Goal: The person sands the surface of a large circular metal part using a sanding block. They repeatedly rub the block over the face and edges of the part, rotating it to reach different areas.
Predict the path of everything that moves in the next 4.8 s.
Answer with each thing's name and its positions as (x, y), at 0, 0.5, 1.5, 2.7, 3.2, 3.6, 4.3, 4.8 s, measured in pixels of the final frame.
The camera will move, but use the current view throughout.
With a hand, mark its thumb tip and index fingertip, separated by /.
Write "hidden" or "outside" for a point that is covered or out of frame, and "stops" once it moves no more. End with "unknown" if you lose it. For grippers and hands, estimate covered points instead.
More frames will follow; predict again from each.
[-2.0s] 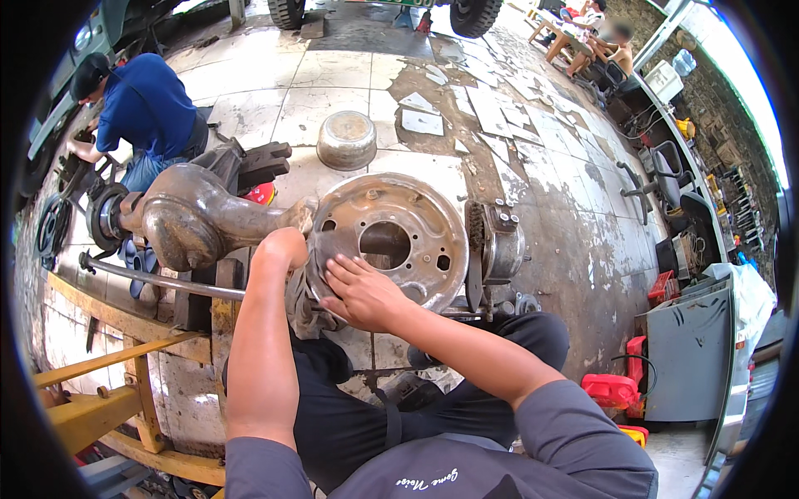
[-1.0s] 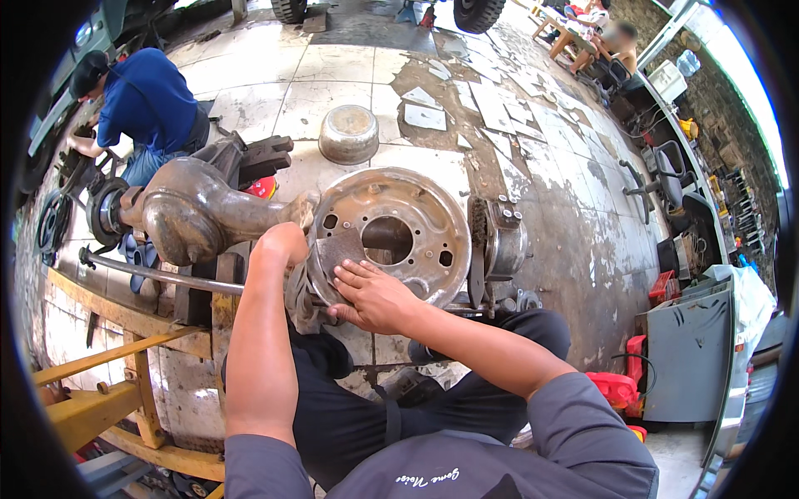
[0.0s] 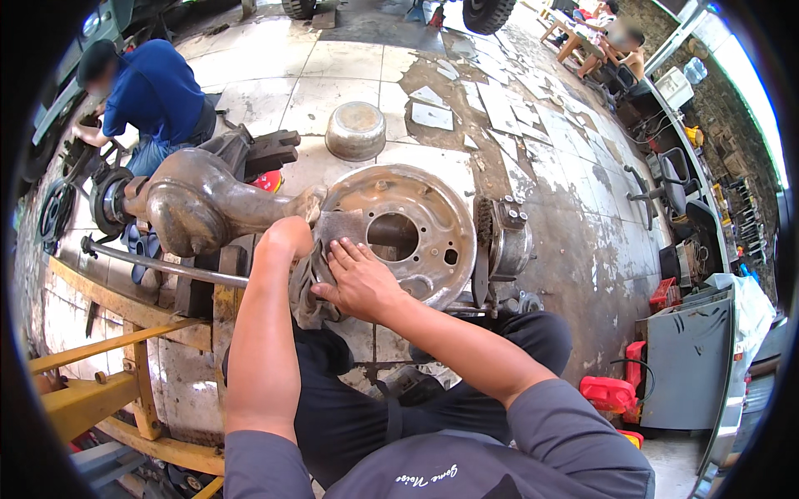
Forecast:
brown sandpaper pad: (342, 232) (347, 243) (363, 233) (358, 253) (358, 247) (354, 239) (351, 238) (347, 238)
right hand: (316, 291)/(334, 255) (323, 294)/(338, 260) (361, 260)/(363, 251) (349, 292)/(345, 267) (346, 291)/(343, 265) (334, 286)/(337, 257) (322, 286)/(328, 244) (314, 278)/(324, 234)

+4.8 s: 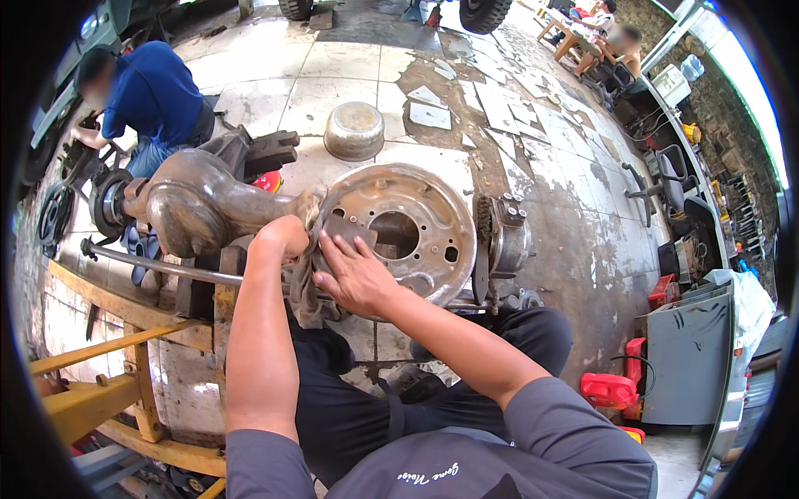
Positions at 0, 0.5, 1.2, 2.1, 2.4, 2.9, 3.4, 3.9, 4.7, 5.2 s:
right hand: (315, 278)/(326, 234) (317, 290)/(327, 245) (319, 296)/(325, 251) (311, 281)/(321, 235) (315, 286)/(324, 240) (320, 282)/(329, 236) (327, 298)/(333, 250) (323, 275)/(330, 233) (311, 271)/(325, 226) (310, 272)/(328, 229)

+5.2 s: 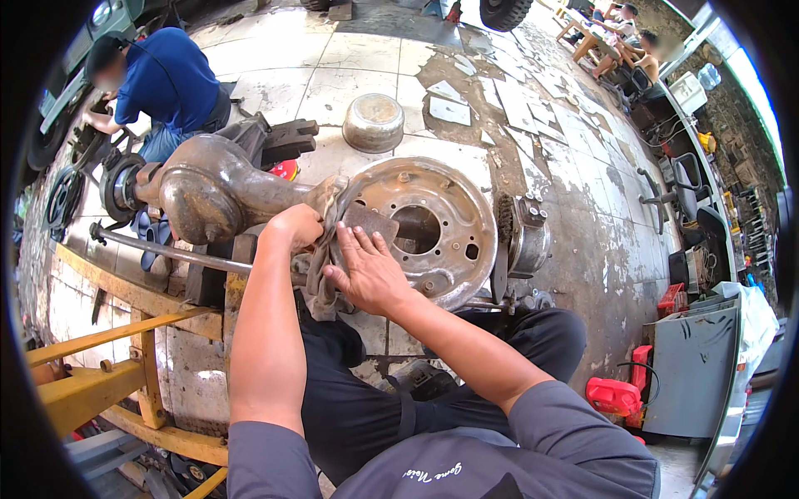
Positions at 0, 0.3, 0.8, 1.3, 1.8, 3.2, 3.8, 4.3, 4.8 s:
brown sandpaper pad: (368, 226) (368, 225) (367, 224) (367, 223) (375, 244) (369, 216) stops

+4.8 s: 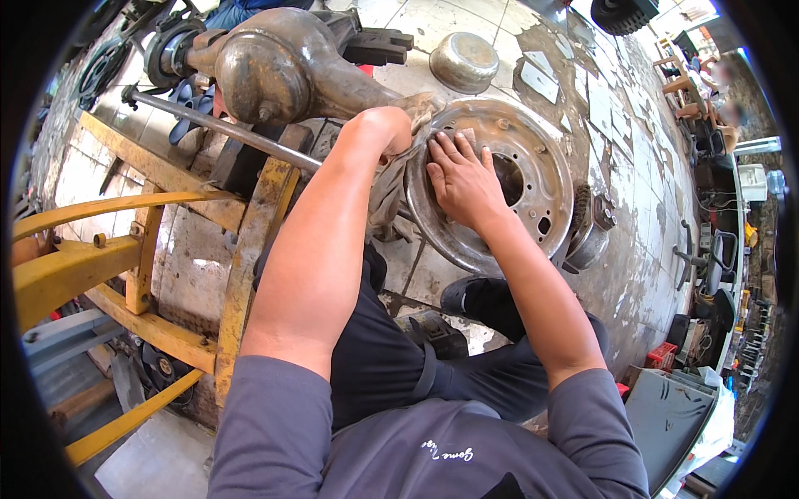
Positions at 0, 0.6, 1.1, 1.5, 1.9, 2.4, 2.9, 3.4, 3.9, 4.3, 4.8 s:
right hand: (433, 169)/(437, 143) (439, 173)/(439, 137) (444, 173)/(441, 140) (441, 168)/(439, 137) (441, 167)/(439, 137) (444, 175)/(440, 144) (445, 172)/(439, 138) (442, 170)/(439, 142) (445, 170)/(440, 139) (442, 168)/(437, 137) (462, 203)/(446, 152)

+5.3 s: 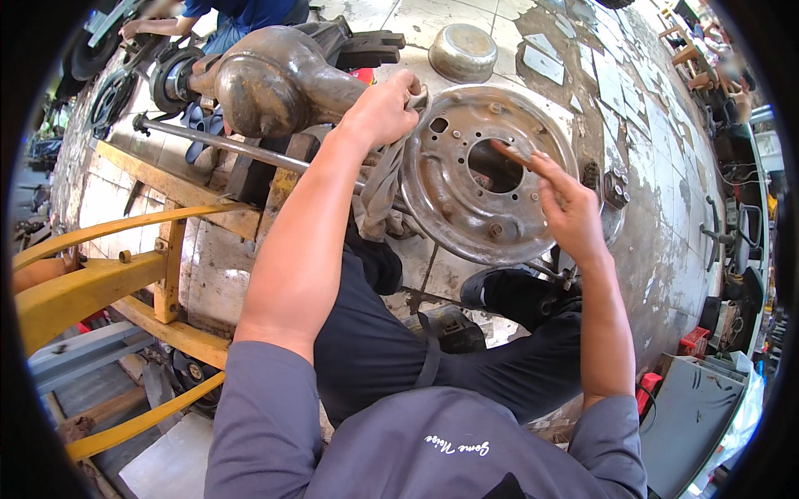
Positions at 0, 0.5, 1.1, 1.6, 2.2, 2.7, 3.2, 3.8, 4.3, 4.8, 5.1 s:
round metal brake backing plate: (492, 172) (505, 174) (523, 181) (530, 181) (532, 179) (530, 178) (531, 178) (542, 181) (536, 180) (531, 181) (529, 182)
brown sandpaper pad: (514, 155) (548, 156) (563, 158) (570, 164) (562, 162) (552, 170) (547, 169) (557, 170) (550, 171) (546, 173) (544, 175)
dirty grey-brown rag: (385, 172) (422, 155) (415, 161) (407, 114) (386, 150) (380, 184) (378, 176) (418, 91) (421, 80) (386, 167) (378, 194)
left hand: (412, 111)/(410, 103) (421, 189)/(416, 183) (419, 194)/(414, 184) (405, 136)/(401, 130) (404, 117)/(395, 114) (420, 116)/(415, 114) (426, 104)/(428, 99) (418, 117)/(414, 115) (427, 106)/(427, 104) (406, 126)/(399, 124) (414, 130)/(407, 129)
right hand: (543, 182)/(535, 159) (573, 187)/(568, 162) (585, 192)/(583, 165) (589, 200)/(588, 172) (582, 197)/(579, 170) (574, 203)/(569, 176) (570, 199)/(564, 175) (576, 202)/(571, 176) (569, 202)/(565, 178) unknown

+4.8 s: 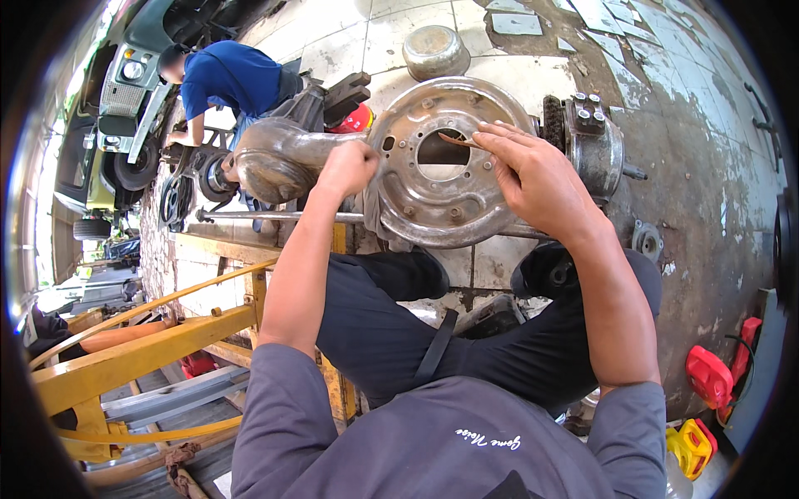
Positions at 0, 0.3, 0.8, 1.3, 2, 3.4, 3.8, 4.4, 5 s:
dirty grey-brown rag: (372, 193) (376, 217) (399, 139) (395, 122) (384, 116) (403, 202) (404, 179) (401, 195) (407, 190)
left hand: (370, 155)/(369, 155) (381, 155)/(380, 155) (411, 151)/(409, 146) (401, 136)/(398, 131) (391, 129)/(391, 126) (406, 200)/(406, 193) (416, 210)/(410, 208) (399, 211)/(400, 205) (394, 192)/(393, 188)

